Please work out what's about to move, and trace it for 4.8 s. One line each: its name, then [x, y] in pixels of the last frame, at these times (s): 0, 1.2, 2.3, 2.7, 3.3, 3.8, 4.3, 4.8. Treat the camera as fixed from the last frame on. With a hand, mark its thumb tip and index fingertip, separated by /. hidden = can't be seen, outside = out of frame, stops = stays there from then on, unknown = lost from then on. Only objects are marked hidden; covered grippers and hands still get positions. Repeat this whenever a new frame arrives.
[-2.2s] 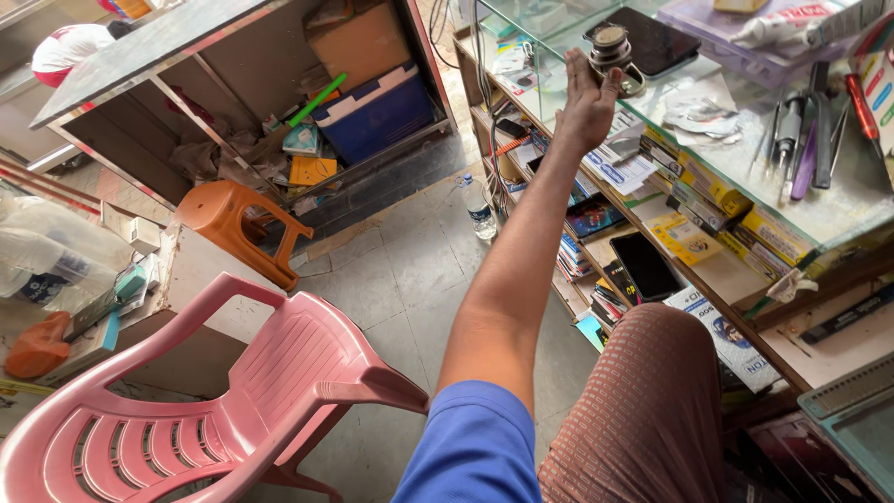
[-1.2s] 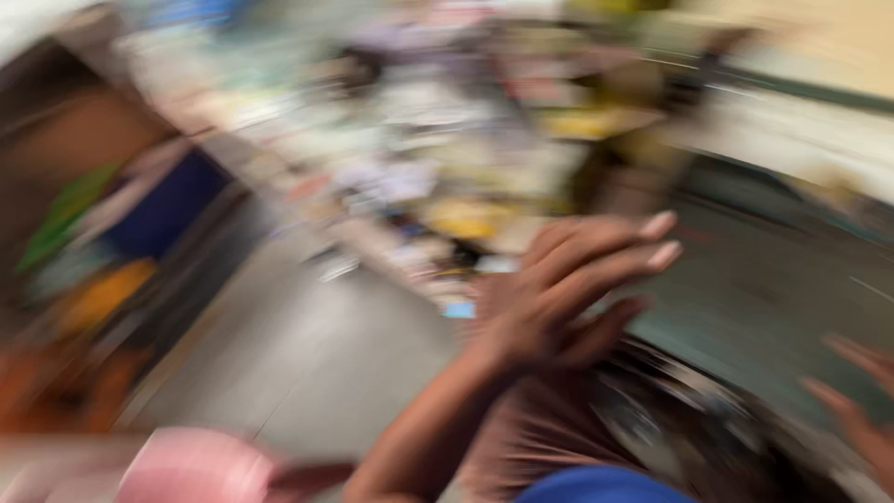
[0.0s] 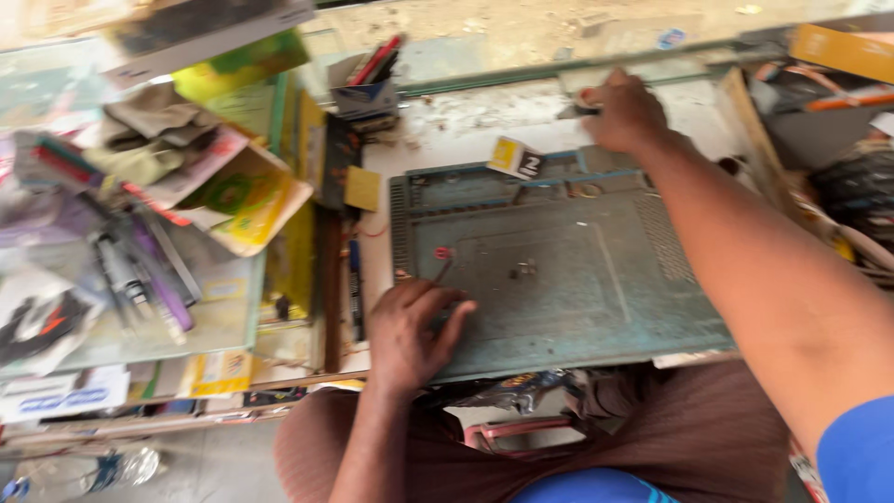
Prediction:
black marker with blue cap: [355, 291] [355, 291] [355, 291] [355, 291] [419, 201] [514, 219] [535, 236] [535, 236]
left hand: [472, 305]/[460, 299] [466, 295]/[456, 297] [471, 300]/[457, 305] [476, 308]/[458, 316] [477, 313]/[456, 323] [515, 368]/[489, 370] [505, 371]/[482, 374] [509, 372]/[484, 377]
right hand: [578, 117]/[578, 96] [326, 108]/[295, 83] [381, 197]/[382, 184] [371, 252]/[348, 253] [450, 200]/[440, 181] [503, 252]/[497, 227] [378, 324]/[354, 303] [380, 291]/[370, 281]

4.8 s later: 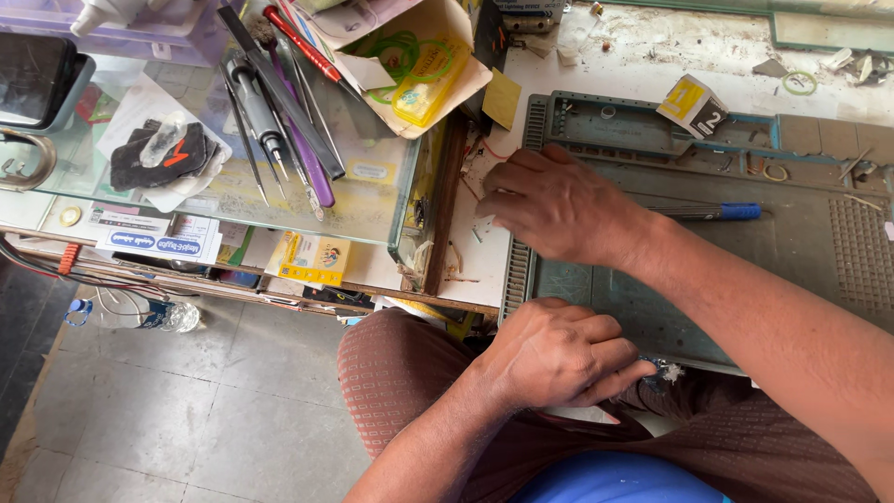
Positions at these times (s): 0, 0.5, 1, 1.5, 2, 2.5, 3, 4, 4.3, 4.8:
left hand: [645, 369]/[606, 363] [645, 369]/[606, 362] [646, 365]/[602, 365] [608, 308]/[600, 303] [678, 339]/[681, 322] [659, 324]/[658, 320] [653, 323]/[659, 318] [667, 336]/[657, 337] [663, 335]/[658, 336] [672, 339]/[663, 336]
right hand: [499, 231]/[488, 216] [476, 246]/[482, 228] [491, 238]/[495, 232] [597, 285]/[607, 274] [687, 346]/[696, 334] [689, 350]/[697, 336] [683, 340]/[683, 326] [673, 350]/[686, 344] [681, 352]/[691, 343] [680, 354]/[692, 343]

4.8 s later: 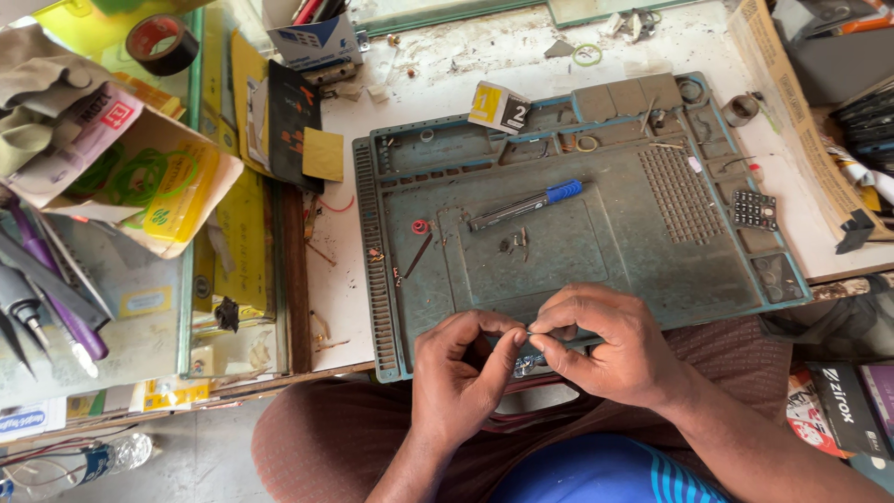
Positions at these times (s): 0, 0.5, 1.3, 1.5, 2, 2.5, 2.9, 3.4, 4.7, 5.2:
small metal pin: [528, 331] [570, 306] [624, 267] [627, 269] [632, 272] hidden hidden hidden hidden hidden
short thin tan stick: [666, 145] [666, 145] [666, 145] [666, 145] [666, 145] [666, 145] [666, 145] [659, 150] [556, 320] hidden
left hand: [521, 334]/[516, 333] [525, 337]/[521, 333] [630, 123]/[635, 114] [670, 98]/[663, 100] [550, 73]/[542, 65] [456, 178]/[452, 165] [426, 222]/[422, 208] [435, 230]/[434, 216] [537, 298]/[568, 310] [505, 253]/[515, 291]
right hand: [536, 344]/[541, 331] [582, 316]/[591, 308] [631, 274]/[643, 268] [635, 277]/[647, 271] [639, 278]/[653, 270] [679, 258]/[682, 251] [771, 162]/[763, 158] [674, 155]/[679, 152] [578, 320]/[580, 306] [592, 213]/[584, 197]

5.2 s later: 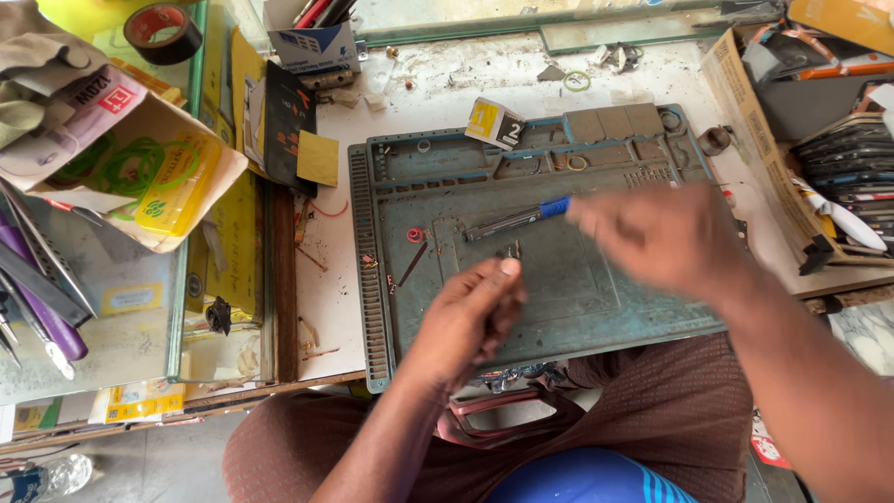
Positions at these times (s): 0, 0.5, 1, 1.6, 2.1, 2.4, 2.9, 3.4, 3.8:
black marker with blue cap: [518, 219] [518, 219] [518, 219] [518, 219] [518, 219] [518, 219] [518, 219] [524, 220] [554, 206]
blue-grey mat compartment lid: [584, 127] [584, 127] [583, 92] [582, 100] [582, 123] stops
left hand: [506, 263]/[514, 300] [440, 226]/[490, 256] [454, 230]/[498, 252] [396, 205]/[464, 203] [421, 213]/[452, 209] [435, 219]/[455, 213] [448, 227]/[459, 217] [497, 273]/[478, 241] [495, 269]/[472, 240]
right hand: [588, 227]/[581, 212] [598, 154]/[603, 122] [595, 91]/[615, 77] [596, 115]/[597, 108] [579, 173]/[577, 158] [575, 179]/[580, 168] [591, 161]/[590, 152] [565, 226]/[561, 207] [599, 207]/[591, 181]

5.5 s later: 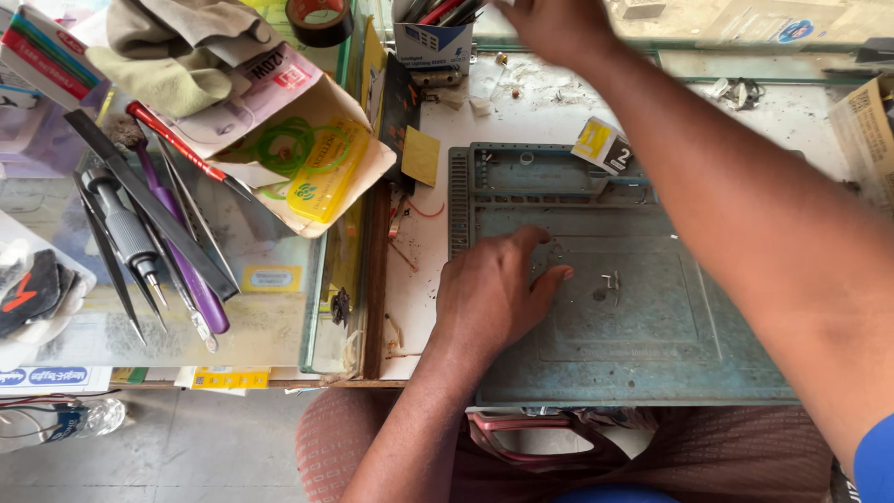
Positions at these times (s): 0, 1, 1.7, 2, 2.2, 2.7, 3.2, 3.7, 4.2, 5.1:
silver nail clipper: hidden [479, 85] [387, 221] [255, 316] stops
black envelope with yellow note: [400, 126] [421, 143] stops
left hand: [568, 272]/[542, 235] [512, 229]/[472, 193] [532, 256]/[505, 230] [513, 257]/[488, 214] [514, 251]/[493, 215] [534, 264]/[520, 251] [594, 332]/[589, 297] [589, 320]/[581, 288] [597, 335]/[584, 300] [680, 459]/[633, 460]
right hand: [495, 9]/[496, 2] [491, 93]/[502, 82] [439, 221]/[439, 203] [283, 309]/[279, 264] [399, 265]/[376, 245] [396, 253]/[390, 239] [672, 314]/[634, 269] [650, 307]/[631, 271] [679, 311]/[644, 259] [787, 366]/[774, 323]

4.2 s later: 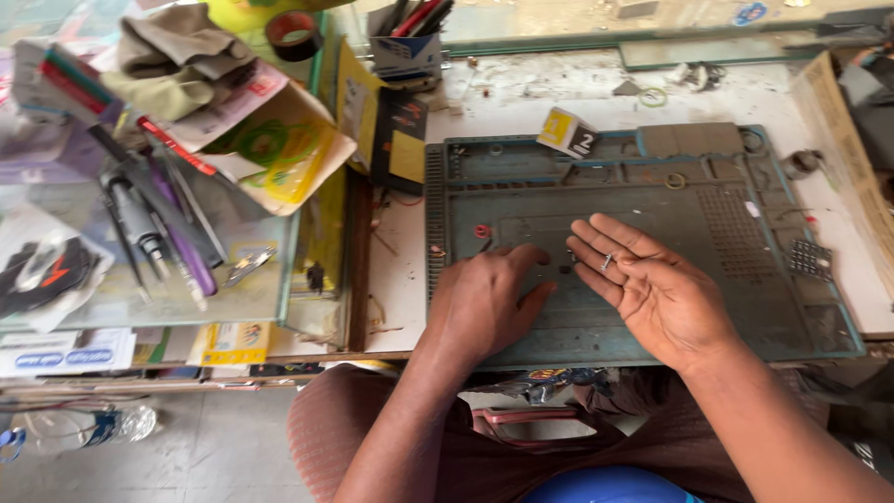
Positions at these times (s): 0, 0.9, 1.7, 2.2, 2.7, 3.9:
worn white wooden drawer: hidden hidden [569, 382] [598, 413] [601, 416] [604, 403]
left hand: [551, 287]/[540, 259] [648, 406]/[614, 417] [578, 422]/[586, 395] outside/[600, 498] [667, 478]/[642, 456] [655, 437]/[638, 402]
right hand: [628, 264]/[596, 222] [734, 310]/[722, 273] [740, 367]/[719, 343] [677, 408]/[656, 380] [567, 284]/[564, 267] [546, 167]/[543, 142]

